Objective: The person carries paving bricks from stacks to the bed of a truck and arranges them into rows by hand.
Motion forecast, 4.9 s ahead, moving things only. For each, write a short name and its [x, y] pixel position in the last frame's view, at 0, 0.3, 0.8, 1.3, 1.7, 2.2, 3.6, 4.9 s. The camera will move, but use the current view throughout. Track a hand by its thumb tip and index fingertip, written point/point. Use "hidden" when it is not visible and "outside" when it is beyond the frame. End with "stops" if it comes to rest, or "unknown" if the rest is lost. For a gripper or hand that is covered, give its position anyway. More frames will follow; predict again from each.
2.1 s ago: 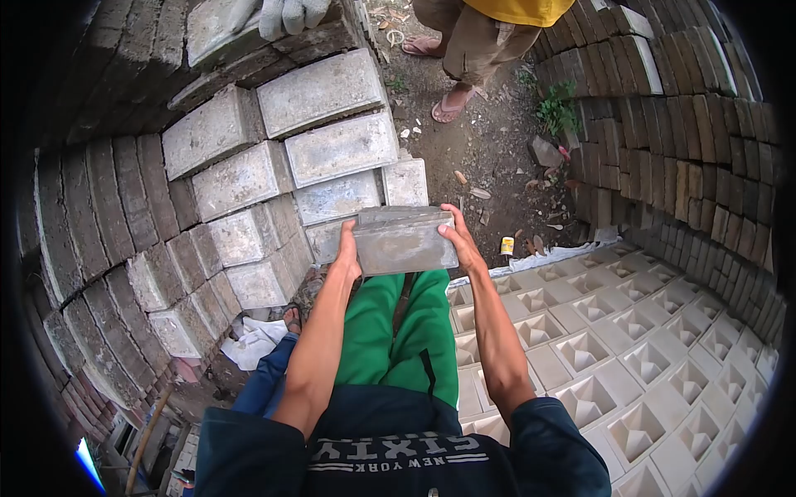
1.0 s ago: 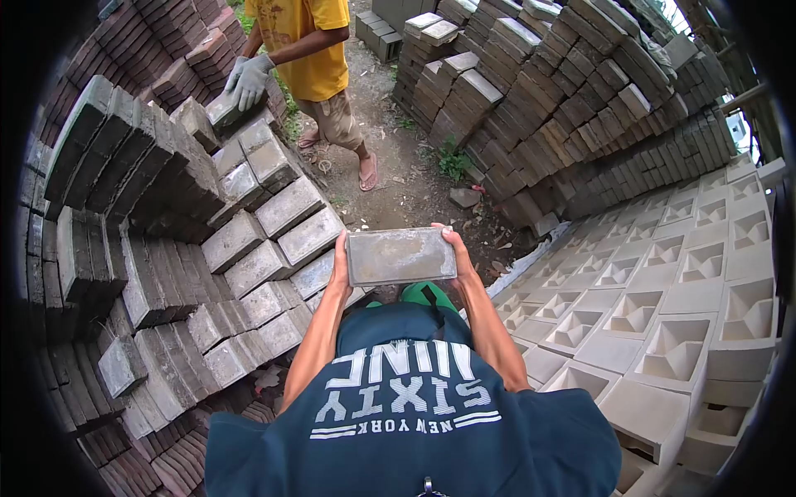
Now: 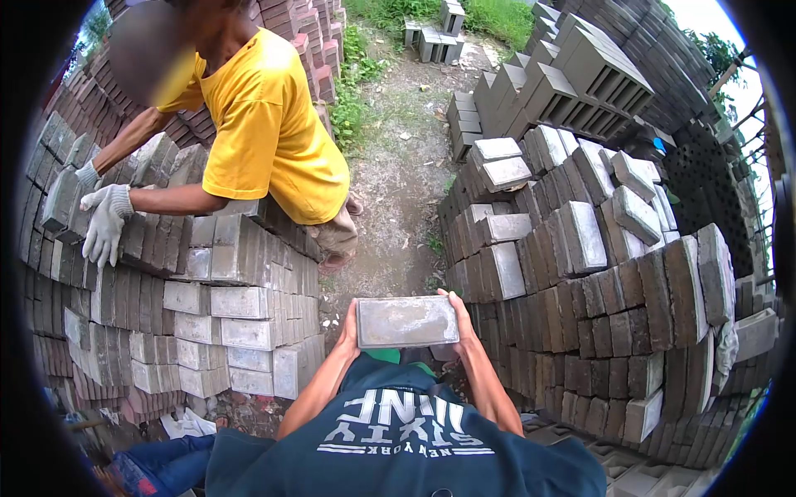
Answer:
stack of grey paving bricks: [407, 321] [419, 221] [421, 81] [413, 17] outside outside outside outside
left hand: [354, 298]/[377, 302] [374, 207]/[392, 210] [384, 72]/[398, 82] [387, 12]/[398, 17] outside outside outside outside
right hand: [452, 295]/[437, 292] [465, 193]/[446, 200] [448, 64]/[436, 71] [430, 7]/[422, 14] outside outside outside outside

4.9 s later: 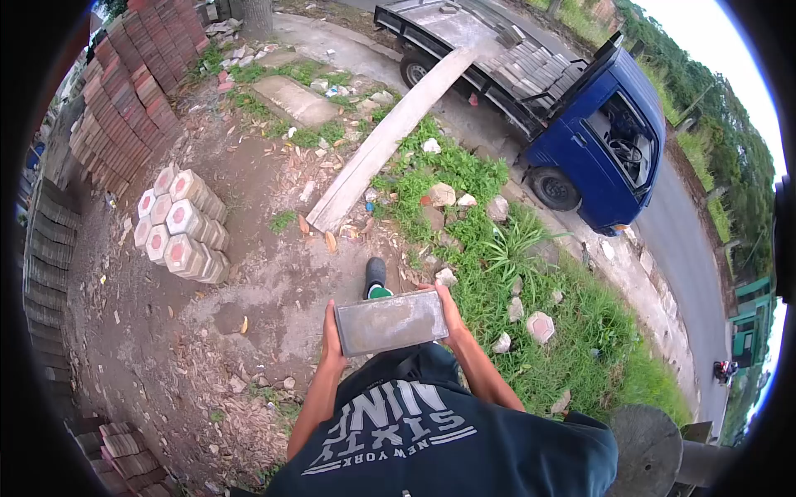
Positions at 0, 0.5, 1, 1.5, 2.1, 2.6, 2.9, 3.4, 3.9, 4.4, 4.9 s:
stack of grey paving bricks: [391, 322] [362, 129] [381, 47] [404, 24] [412, 2] outside outside outside outside outside outside
left hand: [328, 303]/[355, 306] [320, 113]/[338, 124] [364, 37]/[373, 48] [388, 20]/[392, 25] outside/[406, 3] outside outside outside outside outside outside
right hand: [439, 282]/[418, 288] [405, 104]/[390, 118] [417, 37]/[408, 46] [433, 19]/[425, 26] outside/[428, 5] outside outside outside outside outside outside

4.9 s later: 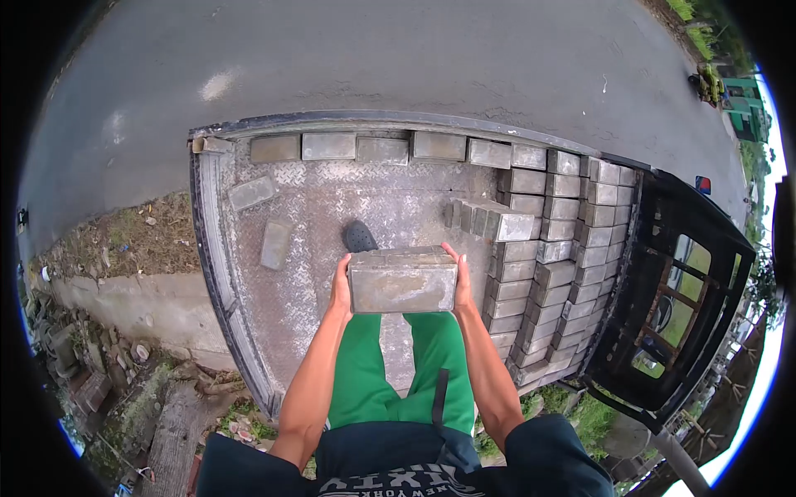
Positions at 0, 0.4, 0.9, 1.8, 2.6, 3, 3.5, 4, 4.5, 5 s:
stack of grey paving bricks: [402, 281] [393, 210] [373, 161] [374, 151] [386, 149] stops
grey paving brick: hidden hidden hidden hidden hidden hidden hidden [387, 141] [343, 181] [320, 148]
left hand: [347, 255]/[370, 261] [357, 185]/[368, 191] [341, 139]/[354, 145] [349, 132]/[346, 144] [365, 130]/[356, 139] [367, 129]/[358, 139] [373, 127]/[366, 139] [378, 138]/[357, 150] [327, 180]/[318, 191] [308, 152]/[290, 155]
right hand: [463, 254]/[443, 243] [430, 184]/[420, 183] [406, 138]/[396, 139] [391, 137]/[401, 150] [401, 146]/[417, 150] [404, 144]/[419, 145] [407, 153]/[413, 162] [405, 150]/[411, 156] [367, 182]/[374, 188] [342, 158]/[345, 169]

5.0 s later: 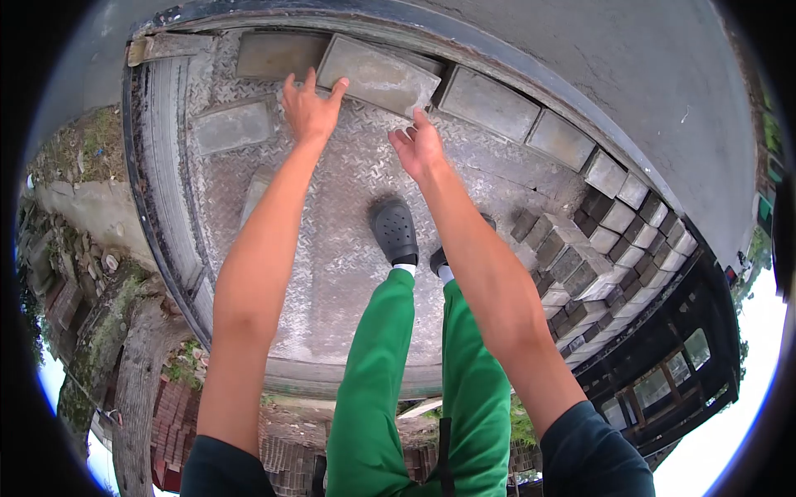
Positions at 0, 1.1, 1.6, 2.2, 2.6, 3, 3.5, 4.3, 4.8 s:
grey paving brick: [378, 77] [394, 71] [394, 71] [394, 71] [394, 71] [394, 71] hidden hidden hidden
left hand: [354, 82]/[312, 76] [432, 92]/[400, 112] [473, 117]/[513, 107] [521, 197]/[494, 193] outside/[519, 483] outside outside outside outside
right hand: [417, 110]/[411, 124] [512, 121]/[501, 137] [524, 133]/[509, 141] [520, 338]/[500, 339] outside/[525, 487] outside outside outside [355, 495]/[350, 488]

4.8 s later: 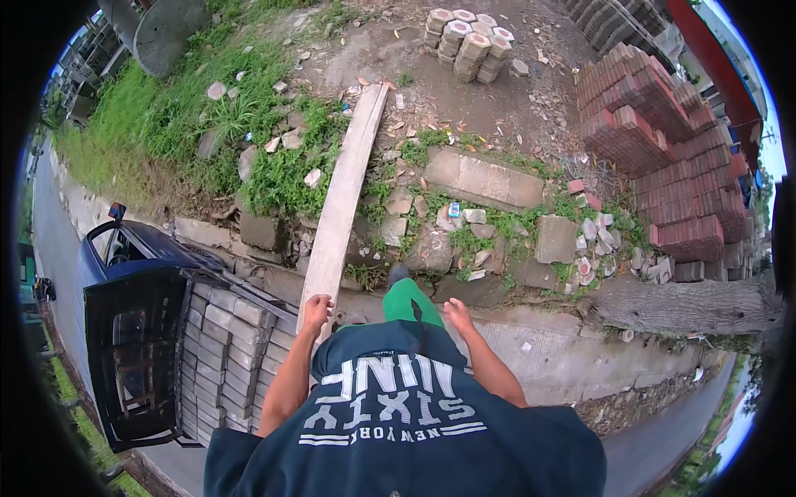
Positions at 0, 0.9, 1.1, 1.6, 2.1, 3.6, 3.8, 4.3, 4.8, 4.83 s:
left hand: [327, 297]/[330, 298] [374, 76]/[377, 78] [371, 32]/[375, 40] outside outside outside outside outside stops
right hand: [444, 302]/[452, 295] [405, 64]/[404, 67] [400, 29]/[403, 34] outside outside outside outside outside outside outside

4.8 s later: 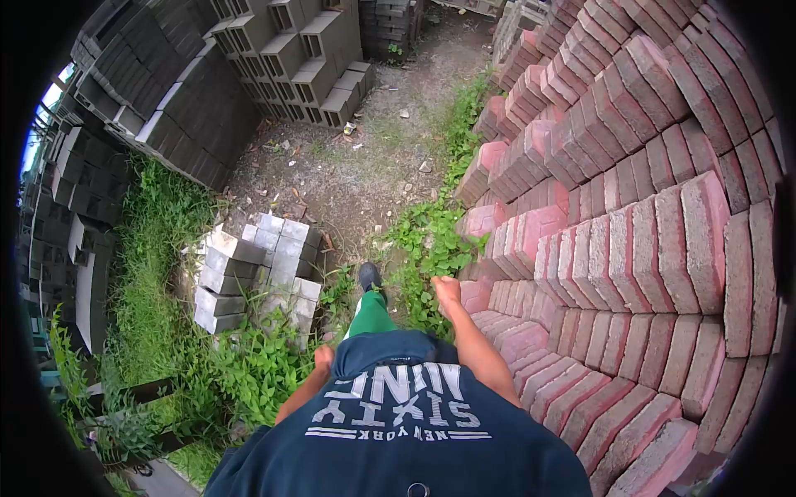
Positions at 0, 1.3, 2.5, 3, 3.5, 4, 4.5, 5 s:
left hand: [324, 342]/[329, 350] [401, 32]/[406, 41] outside outside outside outside outside outside
right hand: [433, 277]/[438, 289] [412, 37]/[409, 43] unknown

